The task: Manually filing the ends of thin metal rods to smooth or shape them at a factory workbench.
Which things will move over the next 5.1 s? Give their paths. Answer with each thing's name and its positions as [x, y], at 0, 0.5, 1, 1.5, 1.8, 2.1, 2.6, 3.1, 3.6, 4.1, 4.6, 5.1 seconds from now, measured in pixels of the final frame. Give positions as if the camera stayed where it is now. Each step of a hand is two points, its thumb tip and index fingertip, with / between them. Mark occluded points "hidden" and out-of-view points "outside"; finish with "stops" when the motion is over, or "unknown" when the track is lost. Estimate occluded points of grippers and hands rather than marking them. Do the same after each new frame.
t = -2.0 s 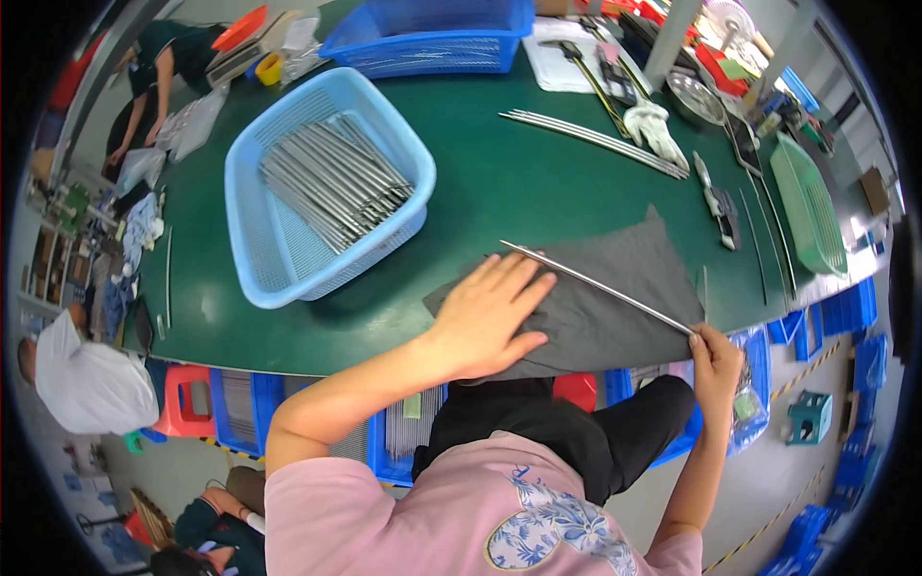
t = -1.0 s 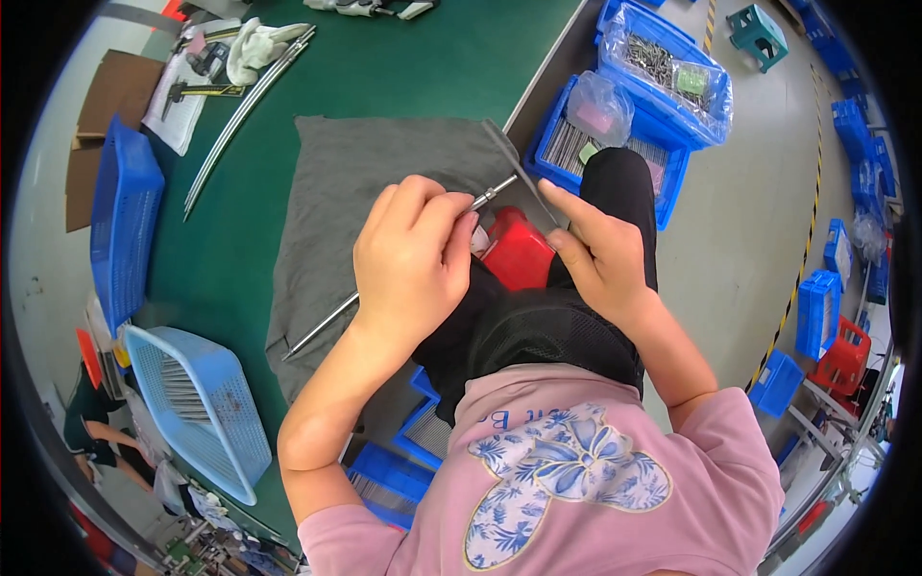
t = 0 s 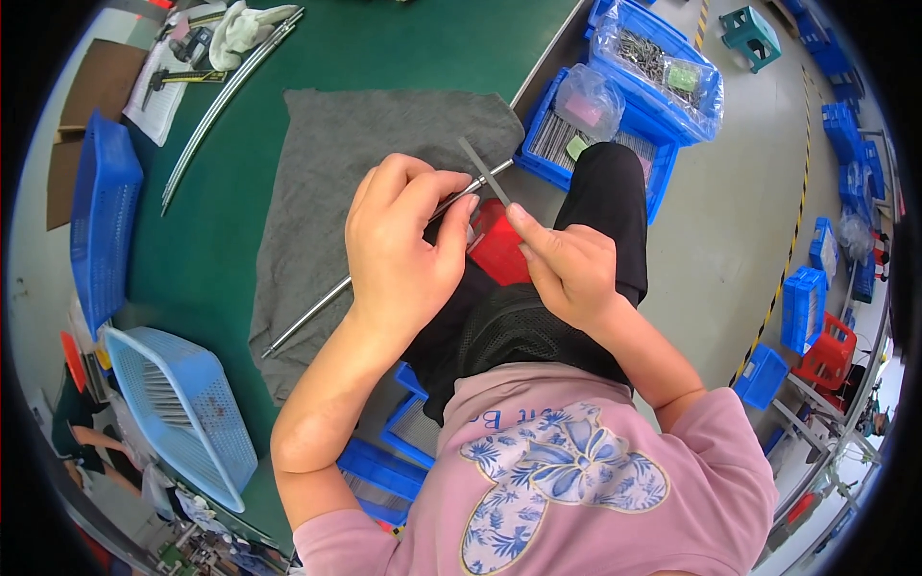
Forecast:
flat metal hand file: [498, 192] [508, 212] [475, 156] [502, 196] [501, 189] [491, 174] [515, 213] [496, 170] [484, 155] [528, 211] [500, 192] [477, 156]
left hand: [453, 198]/[454, 182] [456, 200]/[455, 197] [464, 201]/[455, 204] [465, 206]/[460, 207] [464, 201]/[459, 202] [465, 203]/[458, 200] [468, 200]/[461, 196] [463, 198]/[456, 194] [466, 200]/[459, 197] [460, 198]/[456, 186] [459, 198]/[455, 193] [459, 198]/[455, 195]
right hand: [523, 247]/[506, 207] [527, 254]/[509, 220] [522, 237]/[496, 196] [543, 262]/[517, 221] [527, 246]/[507, 211] [518, 230]/[502, 197] [527, 247]/[509, 220] [510, 228]/[493, 200] [500, 213]/[486, 179] [548, 267]/[537, 232] [537, 260]/[514, 217] [530, 237]/[491, 194]

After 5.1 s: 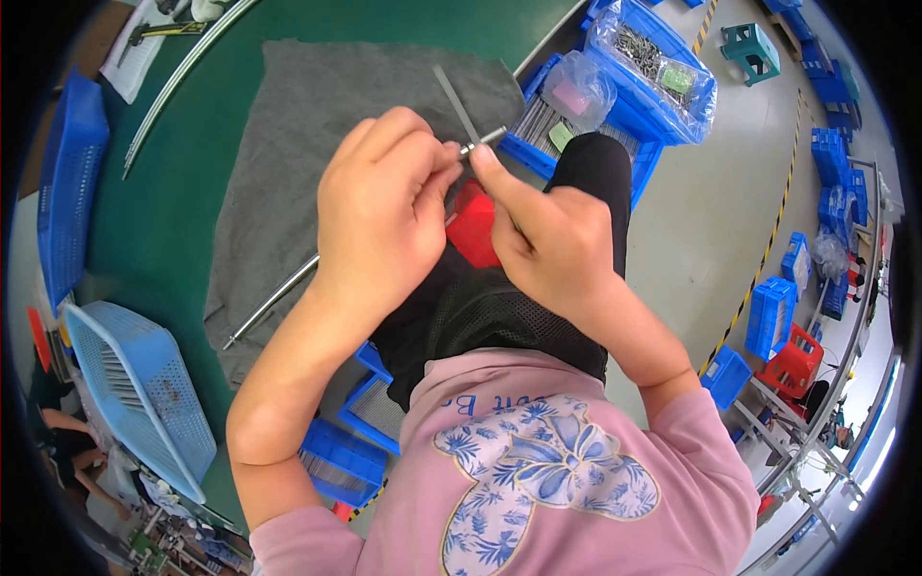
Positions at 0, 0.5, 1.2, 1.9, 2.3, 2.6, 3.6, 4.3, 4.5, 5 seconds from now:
flat metal hand file: [468, 127] [489, 161] [482, 153] [502, 207] [496, 190] [477, 162] [476, 171] [518, 224] [538, 211] [513, 204]
right hand: [514, 219]/[480, 168] [527, 232]/[489, 184] [523, 236]/[486, 184] [529, 277]/[501, 230] [531, 265]/[498, 214] [510, 237]/[484, 192] [500, 227]/[483, 193] [538, 258]/[524, 238] [549, 252]/[540, 232] [532, 265]/[520, 227]

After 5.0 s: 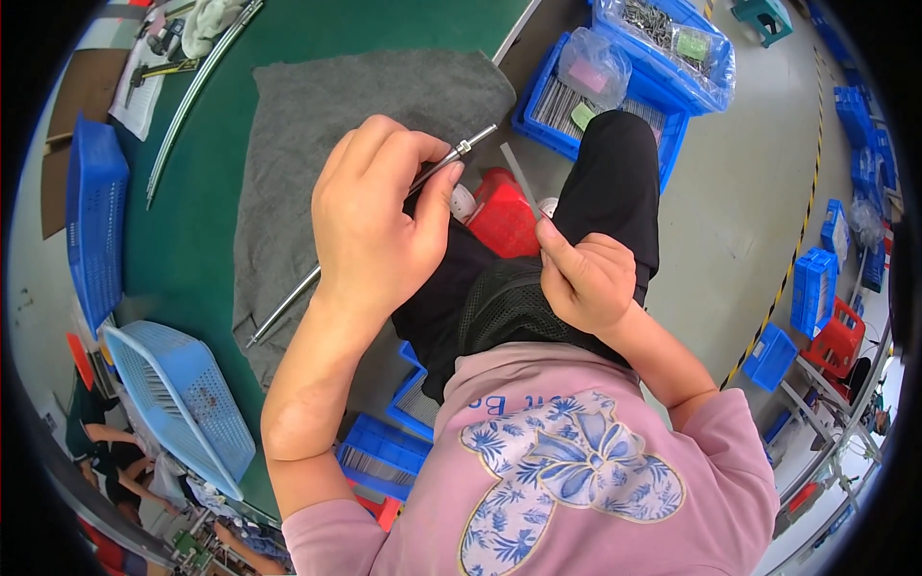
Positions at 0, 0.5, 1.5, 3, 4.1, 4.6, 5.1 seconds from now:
flat metal hand file: [527, 193] [535, 202] [497, 175] [499, 166] [472, 131] [467, 131] [489, 170]
right hand: [555, 254]/[534, 218] [554, 249]/[545, 222] [551, 253]/[501, 205] [552, 244]/[506, 196] [514, 206]/[481, 166] [506, 189]/[477, 159] [507, 199]/[484, 179]

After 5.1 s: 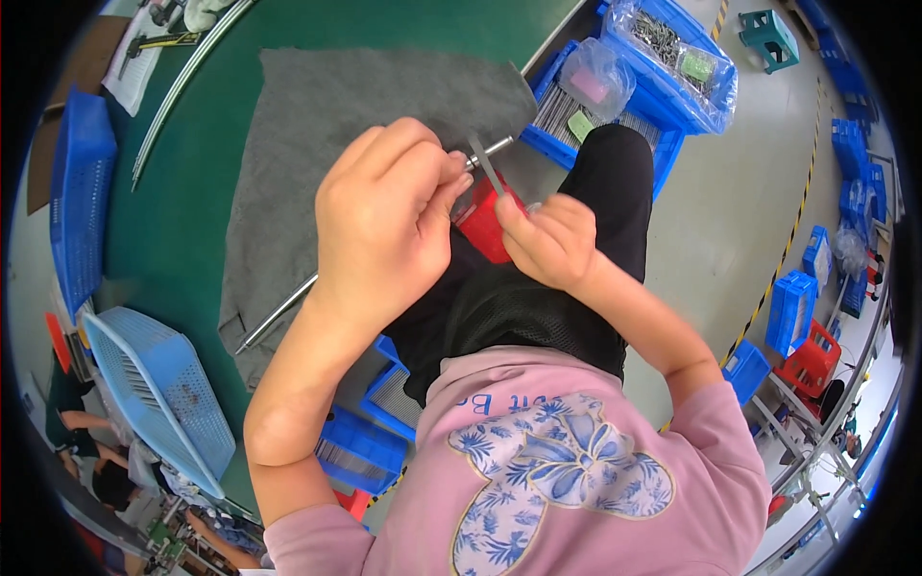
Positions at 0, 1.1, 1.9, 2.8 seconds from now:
thin steel rod with collar: [370, 235] [374, 231] [369, 233] [217, 133]
flat metal hand file: [493, 177] [494, 172] [492, 192] [598, 188]
left hand: [454, 177]/[444, 177] [452, 170]/[441, 170] [434, 169]/[427, 170] [268, 32]/[260, 30]
right hand: [507, 206]/[488, 187] [526, 213]/[500, 181] [529, 236]/[507, 212] [596, 226]/[598, 203]

